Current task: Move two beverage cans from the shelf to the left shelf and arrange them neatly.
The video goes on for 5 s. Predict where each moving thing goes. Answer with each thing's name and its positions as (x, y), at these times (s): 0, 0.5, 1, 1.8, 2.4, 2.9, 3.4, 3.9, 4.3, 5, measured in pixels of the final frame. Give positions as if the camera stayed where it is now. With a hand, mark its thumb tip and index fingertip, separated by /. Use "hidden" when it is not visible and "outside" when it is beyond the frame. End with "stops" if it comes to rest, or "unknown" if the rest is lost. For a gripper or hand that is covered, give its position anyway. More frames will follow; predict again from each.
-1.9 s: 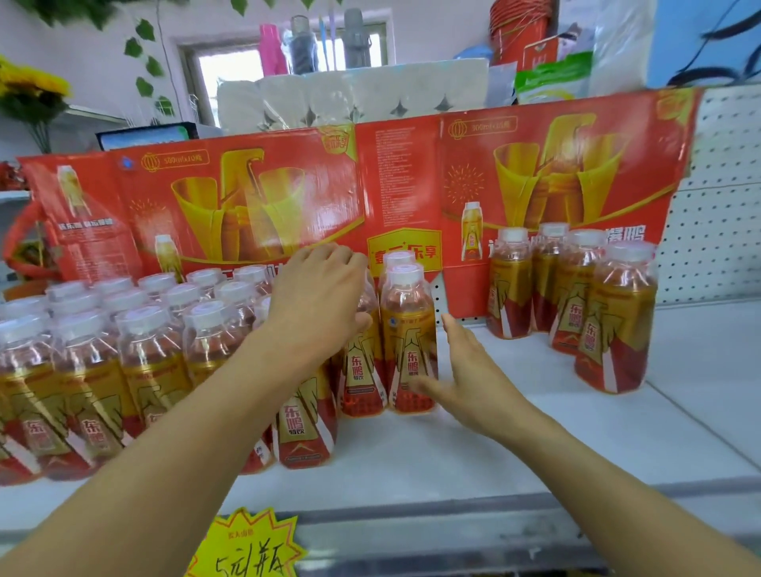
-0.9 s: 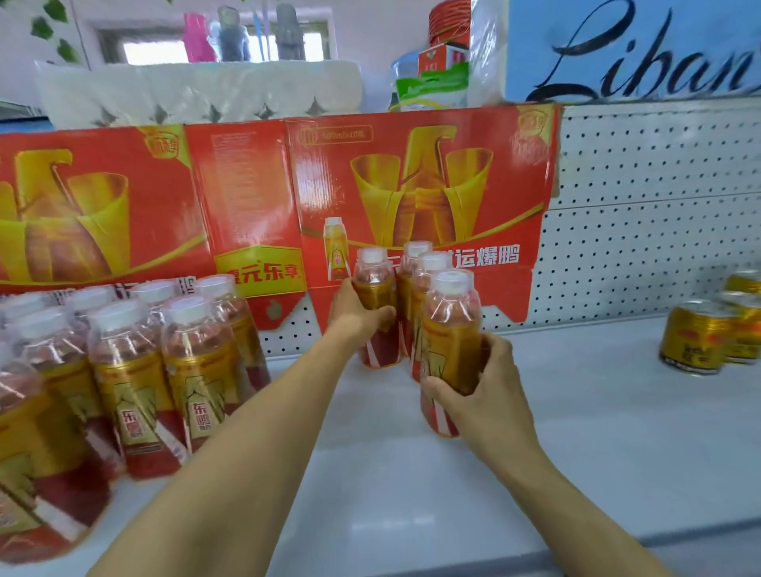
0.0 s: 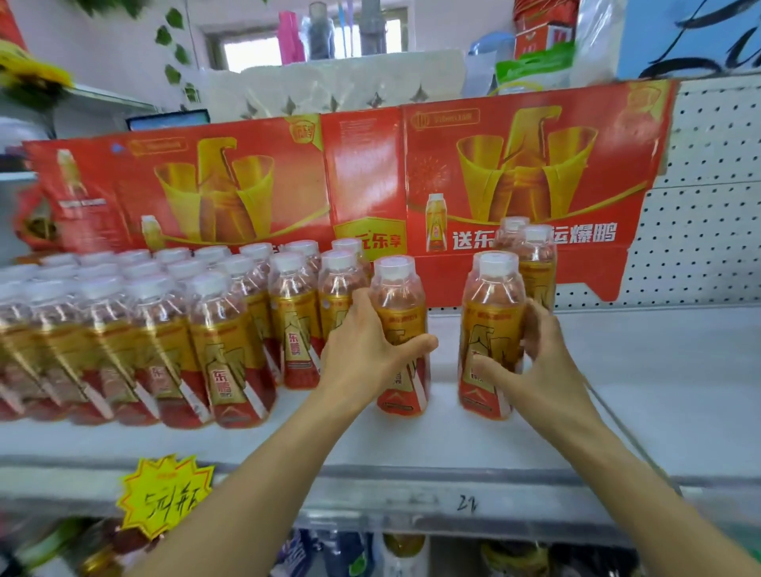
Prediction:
gold and red drink bottle: (400, 337) (388, 340) (273, 354) (286, 375) stops
gold and red drink bottle: (491, 337) (492, 335) (492, 335) (478, 337) (343, 347) (345, 359) stops
gold and red drink bottle: (536, 271) (536, 271) (536, 271) (536, 271) (536, 271) (536, 271) (511, 294) (398, 320) stops
gold and red drink bottle: (510, 238) (510, 238) (510, 238) (510, 238) (510, 238) (510, 238) (510, 238) (510, 238) (510, 271) (503, 284)
left hand: (439, 338)/(381, 297) (242, 364)/(203, 265) (236, 369)/(204, 266) (298, 365)/(271, 255) (295, 370)/(270, 260) (365, 311)/(346, 247) (375, 271)/(355, 237) (376, 275)/(364, 246) (421, 264)/(423, 230) (413, 268)/(417, 239)
right hand: (471, 358)/(515, 297) (380, 369)/(411, 321) (278, 384)/(300, 329) (446, 369)/(483, 337) (321, 381)/(353, 337) (447, 301)/(486, 270) (499, 304)/(521, 282) (384, 336)/(399, 302) (468, 260)/(492, 241) (489, 296)/(497, 276)

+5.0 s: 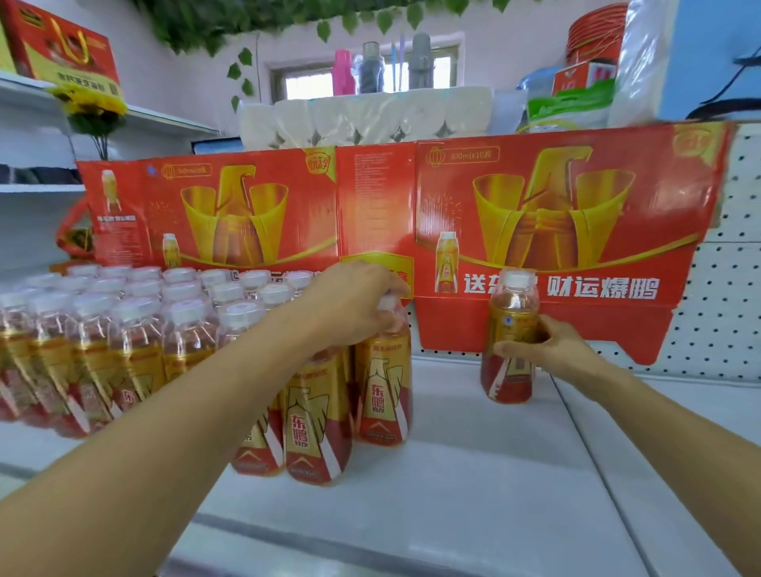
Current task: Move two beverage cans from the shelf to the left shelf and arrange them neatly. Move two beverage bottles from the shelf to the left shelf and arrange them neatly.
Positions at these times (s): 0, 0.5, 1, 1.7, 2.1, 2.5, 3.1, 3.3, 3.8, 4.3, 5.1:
gold and red drink bottle: (512, 337) (452, 393) (375, 406) (379, 397) (379, 397) (379, 397) hidden hidden hidden hidden hidden
gold Red Bull can: hidden hidden hidden outside outside outside outside outside outside (747, 416) outside
left hand: (400, 314)/(411, 282) (389, 323)/(399, 267) (345, 378)/(337, 290) (365, 405)/(355, 298) outside/(606, 413) outside outside outside outside outside/(753, 360) outside
right hand: (494, 349)/(508, 326) (430, 407)/(456, 364) (357, 433)/(389, 389) (382, 431)/(431, 343) (727, 571)/outside outside outside outside outside outside outside

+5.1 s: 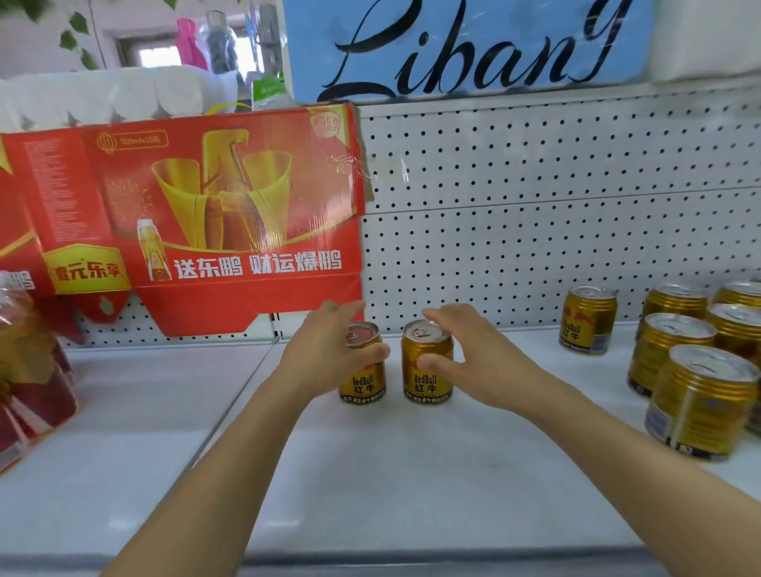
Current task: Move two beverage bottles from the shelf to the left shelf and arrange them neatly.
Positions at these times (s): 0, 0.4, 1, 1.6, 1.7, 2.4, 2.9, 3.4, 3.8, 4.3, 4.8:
gold Red Bull can: (702, 402) (702, 402) (716, 406) (538, 373) (529, 372) (509, 362) (507, 361) (504, 351) stops
gold Red Bull can: outside outside outside (640, 398) (625, 391) (572, 363) (574, 361) (576, 350) stops
gold Red Bull can: (667, 349) (667, 349) (667, 349) (667, 349) (667, 349) (667, 349) (667, 349) (667, 349) (662, 363) (591, 423) (368, 433)
gold Red Bull can: (735, 332) (735, 332) (735, 332) (735, 332) (735, 332) (735, 332) (735, 332) (735, 332) (744, 350) (731, 394) (460, 435)
left hand: (388, 344)/(368, 300) (620, 376)/(587, 311) outside/(712, 360) (557, 368)/(543, 321) (543, 366)/(536, 320) (514, 358)/(520, 311) (518, 358)/(515, 311) (712, 353)/(688, 289) (734, 353)/(687, 324) (666, 418)/(625, 352) (381, 444)/(386, 374)
right hand: (417, 353)/(421, 304) (635, 351)/(616, 310) outside (618, 384)/(605, 331) (602, 374)/(592, 330) (548, 340)/(541, 311) (550, 337)/(543, 311) (734, 306)/(716, 276) (722, 327)/(715, 309) (722, 370)/(695, 323) (440, 423)/(422, 366)

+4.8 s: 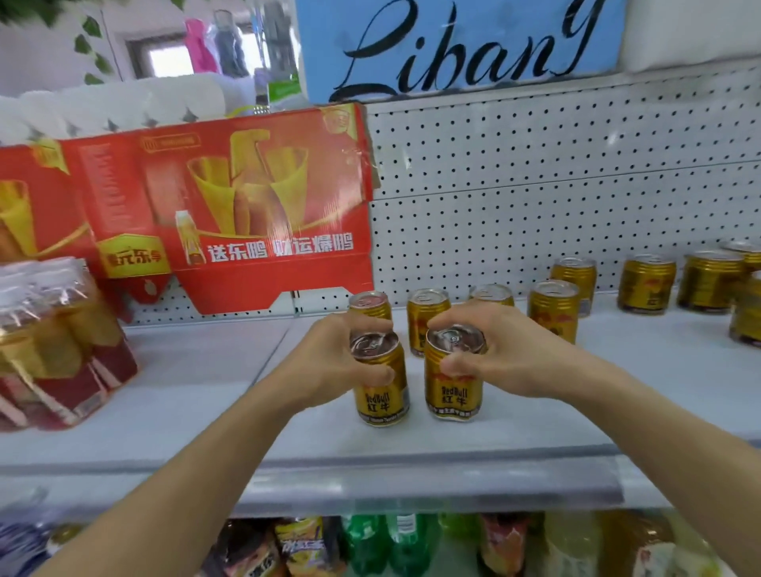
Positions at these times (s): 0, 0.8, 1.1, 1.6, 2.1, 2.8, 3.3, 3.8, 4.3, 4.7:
gold Red Bull can: (574, 281) (574, 281) (574, 281) (574, 281) (574, 281) (574, 281) (574, 281) (588, 292) (651, 272) (530, 356)
gold Red Bull can: (380, 378) (375, 383) (375, 383) (371, 377) (367, 369) (364, 357) stops
gold Red Bull can: (454, 372) (450, 379) (450, 379) (448, 375) (434, 366) stops
gold Red Bull can: (647, 284) (647, 284) (647, 284) (647, 284) (647, 284) (647, 284) (647, 284) (654, 290) (717, 287) (613, 358)
left hand: (391, 376)/(395, 325) (392, 321)/(377, 284) (385, 325)/(379, 288) (392, 374)/(378, 315) (388, 379)/(367, 315) (563, 311)/(546, 260) (603, 263)/(586, 230) (614, 289)/(598, 260) (701, 246)/(645, 223) (591, 329)/(523, 311)
right hand: (437, 356)/(422, 316) (417, 320)/(407, 291) (419, 315)/(404, 290) (433, 374)/(426, 313) (423, 375)/(421, 309) (572, 311)/(561, 292) (656, 262)/(638, 231) (654, 280)/(635, 257) (721, 264)/(689, 235) (610, 342)/(588, 305)

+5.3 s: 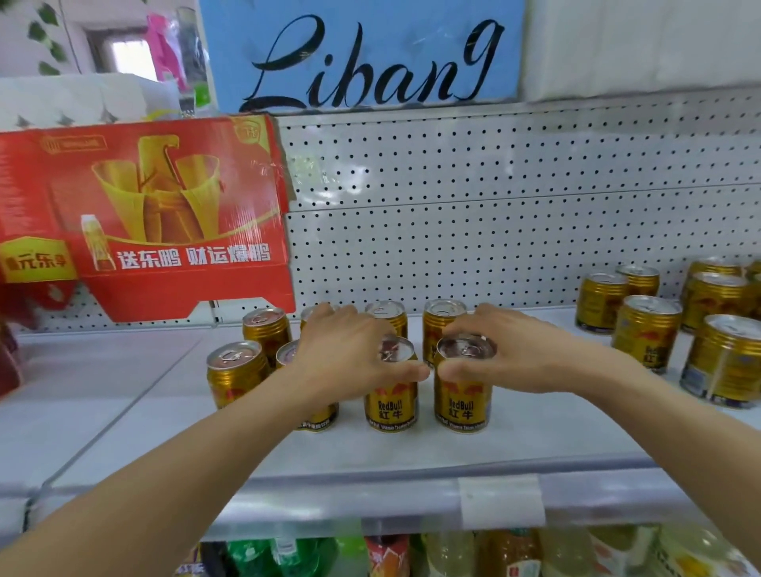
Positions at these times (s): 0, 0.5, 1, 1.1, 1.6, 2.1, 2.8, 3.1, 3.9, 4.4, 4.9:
gold Red Bull can: (391, 387) (389, 386) (389, 386) (390, 385) (392, 382) (391, 369) stops
gold Red Bull can: (463, 382) (463, 383) (463, 383) (463, 382) (462, 381) (513, 361) stops
gold Red Bull can: (646, 333) (646, 333) (646, 333) (646, 333) (646, 333) (646, 333) (604, 334) (545, 328) (556, 324) (570, 310) (570, 310)
gold Red Bull can: (725, 359) (725, 359) (725, 359) (725, 359) (725, 359) (725, 359) (690, 351) (609, 337) (586, 330) stops
left hand: (429, 356)/(386, 348) (403, 328)/(395, 304) (419, 338)/(415, 309) (418, 374)/(414, 324) (415, 377)/(407, 322) (653, 334)/(625, 281) (620, 329)/(599, 310) (549, 326)/(533, 298) (543, 320)/(519, 300) (605, 270)/(573, 243) (631, 297)/(599, 285)
right hand: (439, 359)/(440, 326) (437, 326)/(423, 299) (456, 324)/(439, 303) (450, 369)/(439, 323) (451, 384)/(439, 328) (663, 325)/(644, 280) (667, 348)/(643, 313) (583, 321)/(579, 303) (573, 312)/(559, 290) (626, 257)/(604, 233) (633, 282)/(612, 265)

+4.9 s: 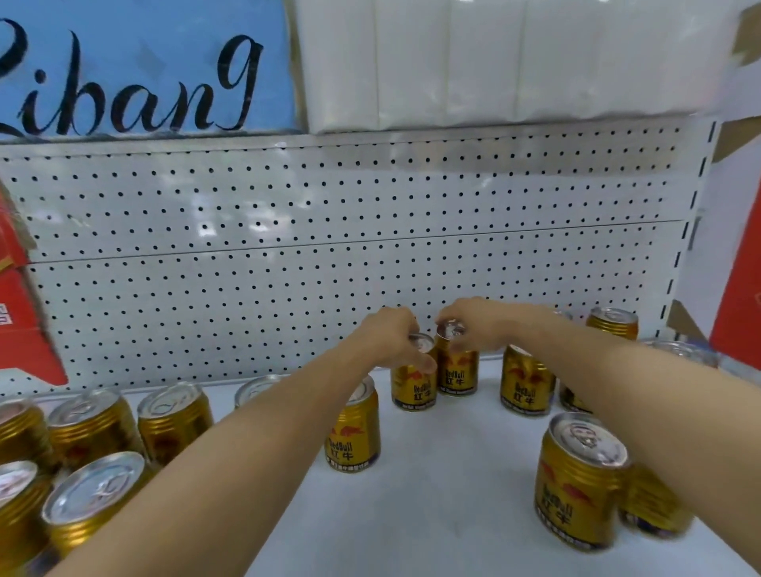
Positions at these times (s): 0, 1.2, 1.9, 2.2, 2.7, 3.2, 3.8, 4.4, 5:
gold Red Bull can: (414, 374) (232, 528) (225, 527) (227, 527) (233, 485) stops
gold Red Bull can: (457, 359) (332, 528) (342, 513) (342, 511) hidden hidden (367, 528) stops
gold Red Bull can: (580, 481) (580, 481) (580, 481) (580, 481) (580, 481) (557, 476) (446, 422) (442, 418) (448, 433)
gold Red Bull can: (654, 500) (654, 500) (654, 500) (654, 500) (658, 487) (662, 477) (541, 427) (533, 412) (533, 412)
left hand: (436, 368)/(414, 348) (238, 529)/(276, 430) (235, 524)/(274, 424) (238, 521)/(273, 422) (539, 528)/(515, 411) (610, 472)/(584, 401) (474, 419)/(464, 362) (490, 390)/(473, 347) (567, 364)/(530, 335)
right hand: (447, 347)/(436, 322) (301, 500)/(303, 430) (329, 511)/(314, 429) (325, 510)/(316, 428) (562, 458)/(537, 391) (635, 460)/(595, 392) (532, 422)/(511, 382) (557, 360)/(529, 329) (578, 362)/(568, 339)

